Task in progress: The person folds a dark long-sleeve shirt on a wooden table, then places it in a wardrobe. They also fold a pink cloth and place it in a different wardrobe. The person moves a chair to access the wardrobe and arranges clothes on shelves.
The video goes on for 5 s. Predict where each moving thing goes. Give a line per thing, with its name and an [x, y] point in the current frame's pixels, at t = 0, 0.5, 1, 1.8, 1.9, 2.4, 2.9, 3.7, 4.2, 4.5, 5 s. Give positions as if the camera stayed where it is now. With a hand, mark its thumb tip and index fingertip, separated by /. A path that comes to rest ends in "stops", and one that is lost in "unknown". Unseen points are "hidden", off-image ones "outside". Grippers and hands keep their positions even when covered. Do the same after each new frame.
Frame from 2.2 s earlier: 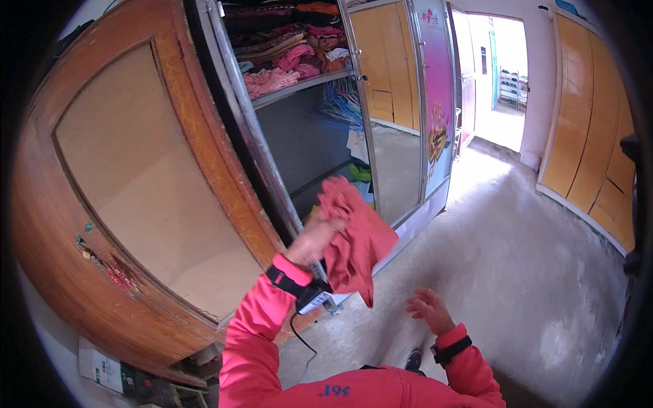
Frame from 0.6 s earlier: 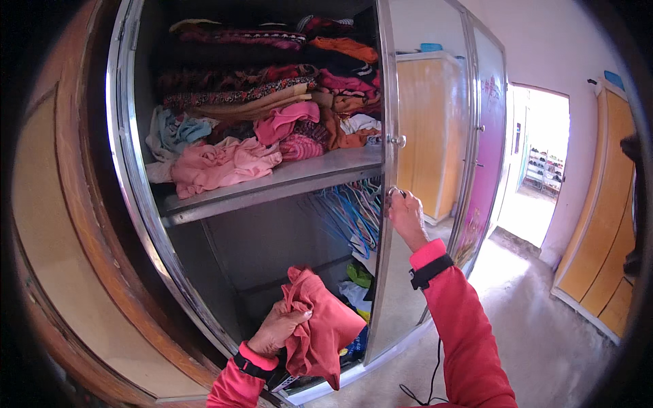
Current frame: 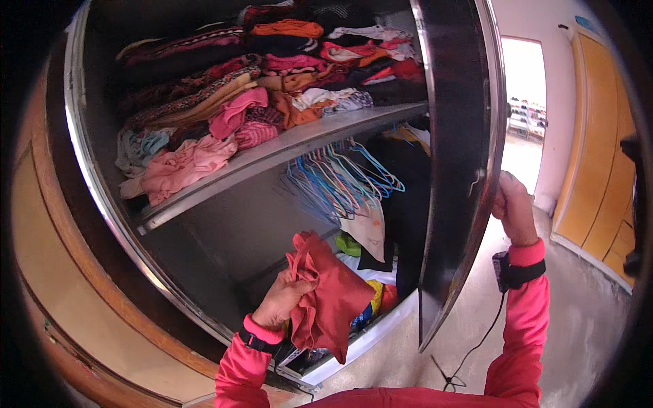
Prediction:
pink cloth: [326, 294] [361, 284] [394, 286] [408, 243] [419, 289] [590, 359] hidden hidden hidden hidden hidden
mirrored wardrobe door: [461, 173] [494, 161] [494, 161] [494, 161] [494, 161] [500, 252] [522, 249] hidden hidden hidden hidden
left hand: [317, 281]/[318, 274] [362, 269]/[367, 264] [384, 302]/[392, 279] [301, 283]/[304, 274] [338, 288]/[341, 279] [486, 271]/[484, 260] [504, 292]/[500, 296] unknown
right hand: [504, 169]/[496, 188] [453, 285]/[455, 269] [406, 276]/[381, 272] [405, 250]/[408, 231] [424, 289]/[427, 268] unknown

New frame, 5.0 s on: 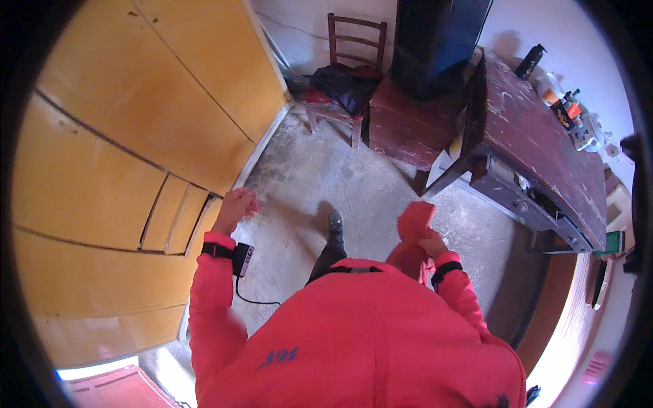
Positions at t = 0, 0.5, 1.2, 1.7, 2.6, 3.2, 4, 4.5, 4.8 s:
pink cloth: [412, 239] [431, 239] [408, 250] [357, 247] [357, 252] [364, 265] [326, 211] [291, 232] [255, 255]
dark jacket with red lining: [341, 88] [341, 88] [347, 94] [344, 108] [432, 128] [500, 132] stops
wooden chair: [342, 102] [342, 102] [342, 102] [342, 102] [342, 102] [342, 102] [354, 87] [341, 101] [335, 126]
left hand: [251, 193]/[256, 198] [321, 82]/[319, 86] [342, 96]/[352, 86] [347, 103]/[348, 104] [430, 83]/[443, 90] [406, 93]/[400, 92] [361, 41]/[362, 37] [325, 64]/[325, 62] [309, 104]/[307, 102]
right hand: [419, 241]/[417, 229] [429, 250]/[432, 250] [404, 254]/[409, 259] [355, 248]/[357, 258] [349, 258]/[354, 259] [348, 267]/[350, 271] [325, 215]/[332, 220] [287, 236]/[289, 242] [256, 257]/[258, 261]

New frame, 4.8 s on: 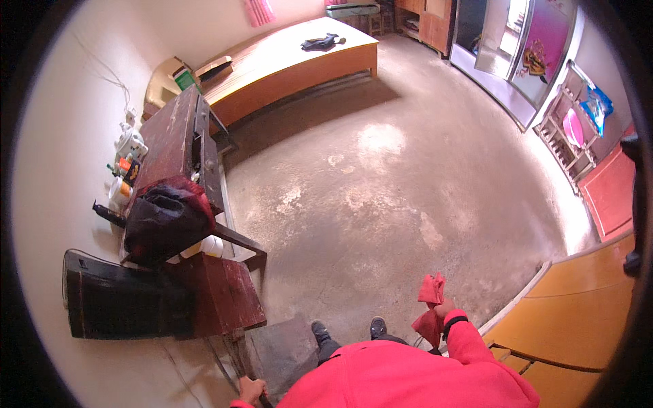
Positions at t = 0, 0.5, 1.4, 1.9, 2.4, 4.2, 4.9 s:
pink cloth: [431, 308] [437, 252] [458, 108] [475, 111] [471, 101] [469, 64] [476, 37]
wooden chair: [267, 355] [271, 309] [354, 122] [389, 62] [420, 42] [465, 29] [465, 29]
left hand: [264, 384]/[263, 387] [297, 323]/[293, 327] [356, 131]/[347, 132] [373, 50]/[372, 51] [410, 32]/[408, 33] outside outside
right hand: [431, 305]/[433, 301] [440, 249]/[442, 246] [463, 106]/[462, 107] [476, 108]/[477, 112] [473, 100]/[475, 104] [455, 58]/[457, 61] [476, 37]/[480, 38]

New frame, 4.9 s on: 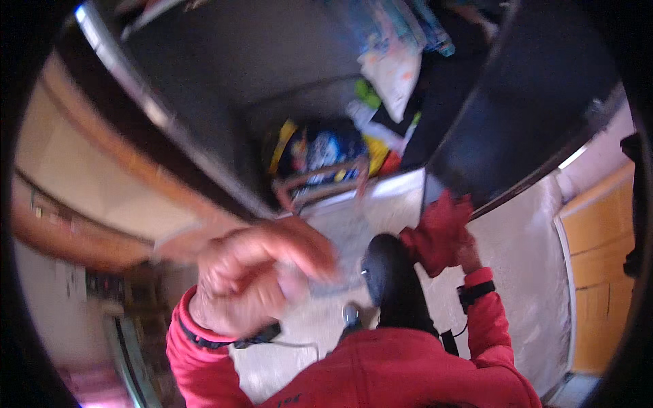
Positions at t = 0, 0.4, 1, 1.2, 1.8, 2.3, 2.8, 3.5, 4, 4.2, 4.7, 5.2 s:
pink cloth: [439, 235] [418, 197] [443, 79] [452, 22] [537, 20] hidden hidden hidden hidden hidden hidden hidden
left hand: [287, 288]/[306, 289] [178, 43]/[182, 25] [181, 18]/outside [186, 19]/outside [191, 18]/[195, 2] [204, 6]/outside [213, 0]/outside [219, 1]/outside outside [219, 1]/outside stops
right hand: [449, 242]/[448, 226] [437, 194]/[433, 178] [462, 65]/[443, 55] [475, 20]/[464, 11] [558, 21]/[546, 20] unknown

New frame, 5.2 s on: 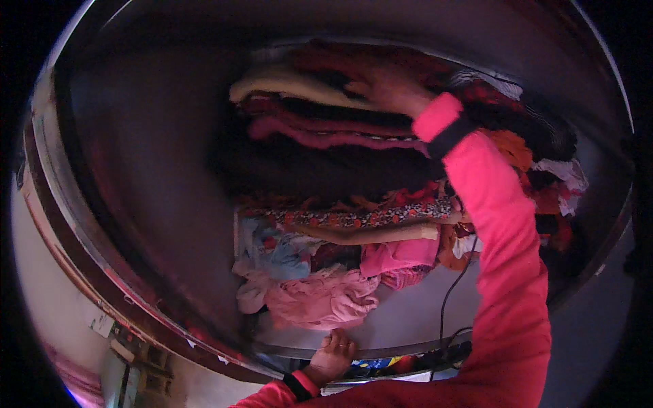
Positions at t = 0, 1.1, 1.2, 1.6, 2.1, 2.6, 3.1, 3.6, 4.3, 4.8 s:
left hand: [348, 355]/[347, 343] [343, 354]/[341, 340] [343, 354]/[341, 340] [340, 351]/[338, 337] [334, 343]/[335, 331] [325, 339]/[326, 324] [320, 338]/[325, 322] [325, 335]/[325, 325] [323, 340]/[327, 327] [323, 342]/[328, 329]
right hand: [347, 87]/[346, 65] [349, 87]/[342, 66] [349, 88]/[343, 67] [350, 92]/[360, 50] [452, 350]/[449, 341] outside outside outside outside outside

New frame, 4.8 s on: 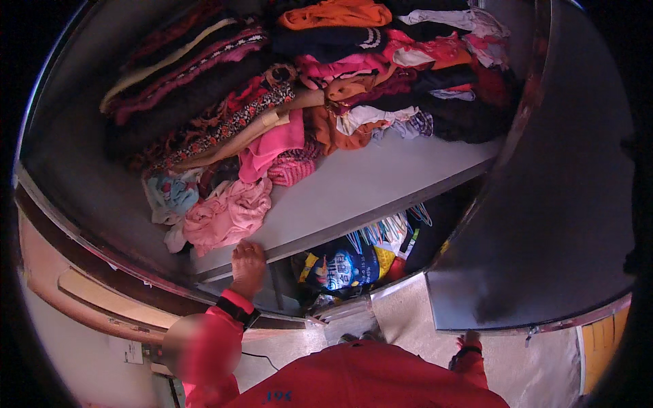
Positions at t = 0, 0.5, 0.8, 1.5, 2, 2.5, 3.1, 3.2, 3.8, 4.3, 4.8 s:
navy sweater with white stripes: [331, 42] [331, 42] [331, 42] [331, 42] [331, 42] [331, 42] [331, 42] [331, 42] [344, 41] [341, 41] [339, 23]
left hand: [255, 262]/[252, 247] [261, 261]/[262, 251] [264, 259]/[264, 250] [261, 263]/[262, 254] [258, 266]/[256, 254] [255, 270]/[249, 254] [260, 268]/[253, 253] [260, 263]/[253, 249] [320, 61]/[331, 43] [311, 51]/[324, 34] [315, 19]/[322, 3]
right hand: [468, 328]/[464, 330] [421, 257]/[418, 257] [397, 228]/[394, 227] [366, 129]/[364, 121] [340, 109]/[334, 91] [344, 119]/[338, 101] [350, 117]/[342, 104] [349, 103]/[342, 91] [355, 109]/[344, 84] [358, 109]/[349, 91] [361, 115]/[351, 98]

